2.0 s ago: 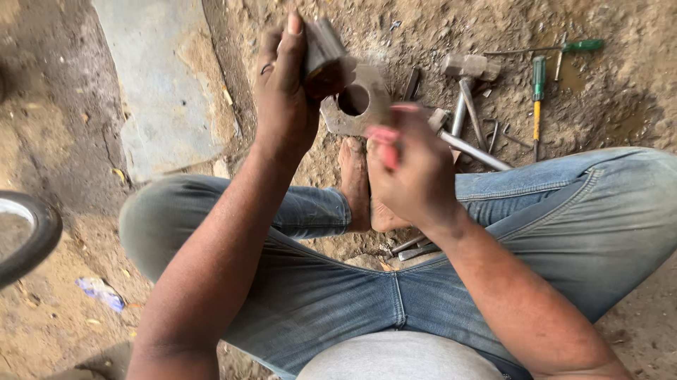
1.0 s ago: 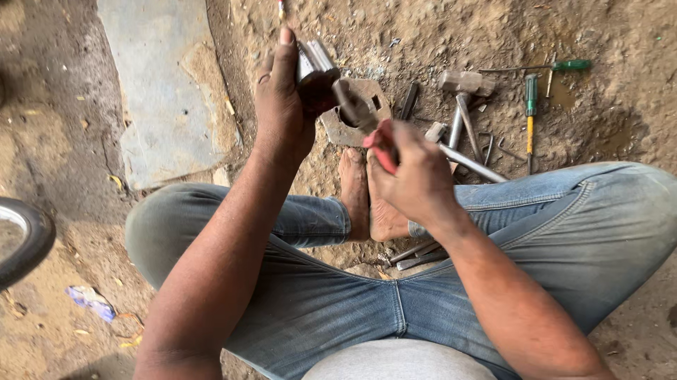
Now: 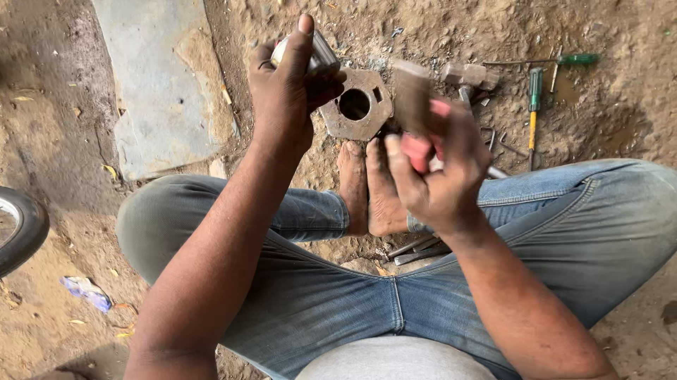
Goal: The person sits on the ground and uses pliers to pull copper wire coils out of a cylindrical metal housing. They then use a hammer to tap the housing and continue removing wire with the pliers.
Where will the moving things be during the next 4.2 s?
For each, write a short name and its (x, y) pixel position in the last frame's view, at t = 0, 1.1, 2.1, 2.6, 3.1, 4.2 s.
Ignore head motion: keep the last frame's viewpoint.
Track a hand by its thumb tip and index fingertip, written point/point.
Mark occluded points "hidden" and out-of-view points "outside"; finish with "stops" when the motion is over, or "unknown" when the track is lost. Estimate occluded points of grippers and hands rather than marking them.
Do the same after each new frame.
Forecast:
cylindrical metal housing with copper coils: (312, 58) (305, 60) (315, 61) (314, 56) (393, 96) (321, 59)
red-handled pliers: (419, 125) (373, 119) (437, 102) (372, 119) (434, 96) (421, 91)
left hand: (303, 30)/(280, 44) (288, 20)/(282, 35) (270, 24)/(315, 36) (279, 25)/(312, 33) (422, 136)/(398, 44) (283, 27)/(326, 33)
right hand: (400, 133)/(414, 111) (382, 144)/(385, 115) (380, 138)/(389, 103) (370, 143)/(369, 119) (433, 105)/(398, 99) (419, 140)/(429, 97)

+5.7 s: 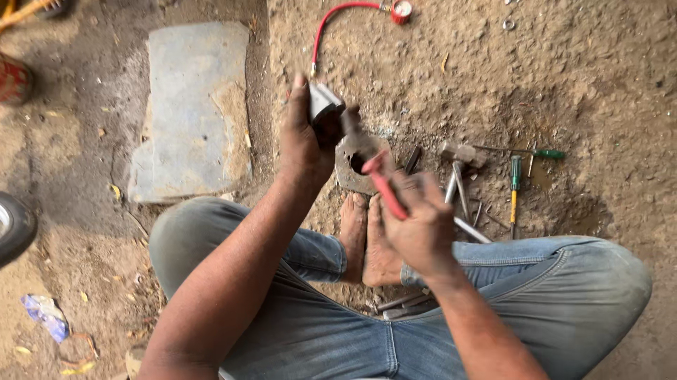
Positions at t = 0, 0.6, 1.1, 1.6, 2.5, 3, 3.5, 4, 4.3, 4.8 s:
cylindrical metal housing with copper coils: (325, 111) (327, 103) (331, 104) (324, 108) (331, 106) (331, 113) (322, 104) (331, 108) (339, 107) (353, 114)
red-handled pliers: (373, 163) (442, 170) (371, 167) (376, 166) (407, 165) (381, 170) (374, 185) (360, 188) (365, 182) (373, 197)
left hand: (298, 77)/(320, 86) (295, 81)/(327, 84) (296, 75)/(323, 75) (292, 74)/(325, 80) (289, 80)/(343, 79) (298, 81)/(334, 87) (289, 78)/(330, 80) (298, 83)/(336, 88) (326, 85)/(335, 93) (335, 98)/(355, 72)
right hand: (383, 193)/(389, 156) (406, 191)/(426, 170) (385, 189)/(389, 157) (380, 199)/(385, 166) (403, 206)/(423, 170) (381, 205)/(394, 167) (378, 226)/(387, 200) (370, 225)/(360, 203) (372, 216)/(361, 198) (394, 244)/(380, 247)

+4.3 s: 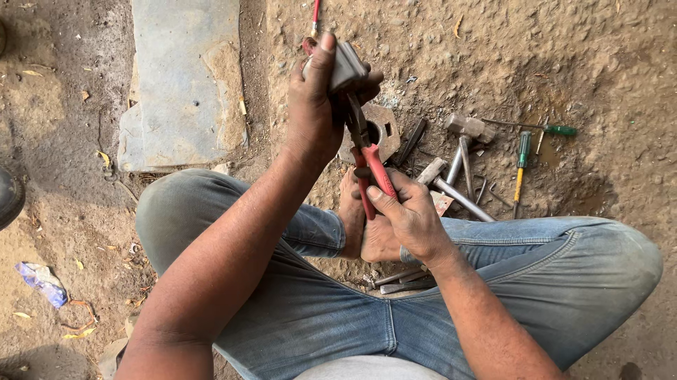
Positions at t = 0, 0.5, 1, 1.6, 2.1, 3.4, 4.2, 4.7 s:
cylindrical metal housing with copper coils: (341, 68) (357, 75) (354, 79) (351, 79) (345, 79) (338, 76) stops
red-handled pliers: (366, 153) (376, 168) (362, 164) (364, 172) (365, 165) (402, 140) (430, 134) (387, 145)
left hand: (327, 40)/(336, 52) (337, 54)/(361, 26) (350, 54)/(349, 51) (336, 56)/(350, 29) (343, 53)/(329, 47) (335, 47)/(315, 55) (324, 38)/(323, 52) (317, 37)/(332, 54)
right hand: (372, 189)/(361, 170) (397, 219)/(381, 222) (344, 203)/(338, 189) (380, 253)/(371, 262) (373, 219)/(352, 189) (399, 174)/(425, 140) (408, 172)/(432, 145) (380, 175)/(393, 135)

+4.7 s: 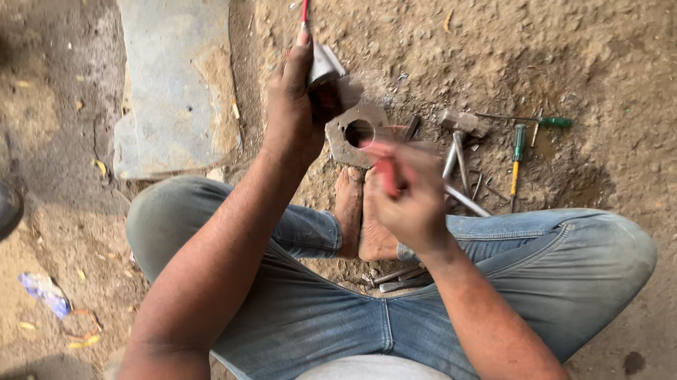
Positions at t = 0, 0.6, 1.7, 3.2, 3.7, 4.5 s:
cylindrical metal housing with copper coils: (325, 76) (320, 72) (321, 76) (328, 85) (381, 103) (386, 147)
red-handled pliers: (376, 145) (383, 142) (406, 136) (372, 154) (421, 134) (425, 128)
left hand: (300, 39)/(318, 55) (292, 33)/(311, 44) (285, 43)/(340, 60) (299, 52)/(336, 61) (407, 137)/(375, 54) (387, 120)/(401, 128)
right hand: (371, 175)/(381, 134) (391, 179)/(398, 146) (390, 178)/(415, 128) (370, 186)/(381, 145) (424, 155)/(402, 133) (406, 172)/(433, 115)

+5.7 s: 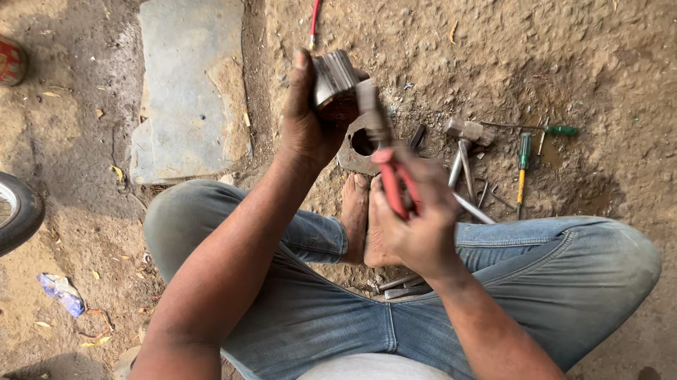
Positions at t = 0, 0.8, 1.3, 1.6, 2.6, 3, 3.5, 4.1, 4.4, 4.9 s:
cylindrical metal housing with copper coils: (334, 84) (332, 83) (332, 89) (335, 85) (329, 84) (331, 85) (334, 82) (352, 103) (341, 90) (337, 94)
red-handled pliers: (383, 153) (369, 152) (373, 155) (367, 150) (371, 146) (371, 151) (375, 165) (377, 168) (365, 172) (350, 169)
left hand: (292, 56)/(345, 55) (313, 59)/(340, 67) (324, 61)/(331, 68) (330, 57)/(325, 69) (331, 57)/(307, 68) (327, 61)/(320, 71) (327, 54)/(327, 62) (369, 91)/(349, 77) (313, 68)/(342, 67) (334, 73)/(326, 69)
right hand: (376, 189)/(397, 147) (375, 181)/(377, 139) (377, 186)/(385, 146) (367, 181)/(380, 140) (380, 177)/(383, 141) (374, 184)/(378, 145) (398, 216)/(374, 180) (393, 205)/(368, 186) (384, 205)/(365, 214) (347, 204)/(339, 204)

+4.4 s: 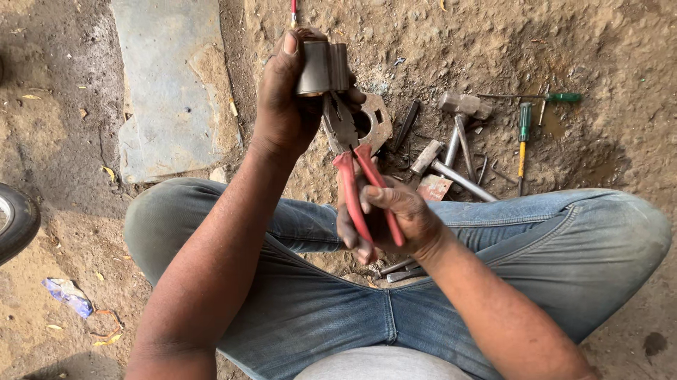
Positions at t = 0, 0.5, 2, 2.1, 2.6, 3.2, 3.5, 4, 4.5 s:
cylindrical metal housing with copper coils: (320, 69) (318, 74) (318, 71) (320, 66) (319, 71) (335, 71) (330, 72) (334, 78) (352, 105)
red-handled pliers: (352, 156) (340, 154) (359, 140) (374, 136) (375, 138) (350, 159) (362, 161) (364, 144) (352, 168)
left hand: (286, 46)/(320, 43) (312, 50)/(306, 47) (320, 41)/(308, 44) (301, 29)/(315, 42) (283, 42)/(323, 44) (314, 51)/(351, 61) (307, 52)/(331, 44) (322, 54)/(332, 50) (380, 104)/(341, 84)
right hand: (375, 190)/(355, 201) (339, 191)/(331, 191) (360, 162)/(365, 146) (370, 164)/(376, 146) (363, 182)/(366, 157) (381, 200)/(339, 181) (397, 213)/(351, 194) (365, 193)/(363, 179) (348, 191)/(356, 150)

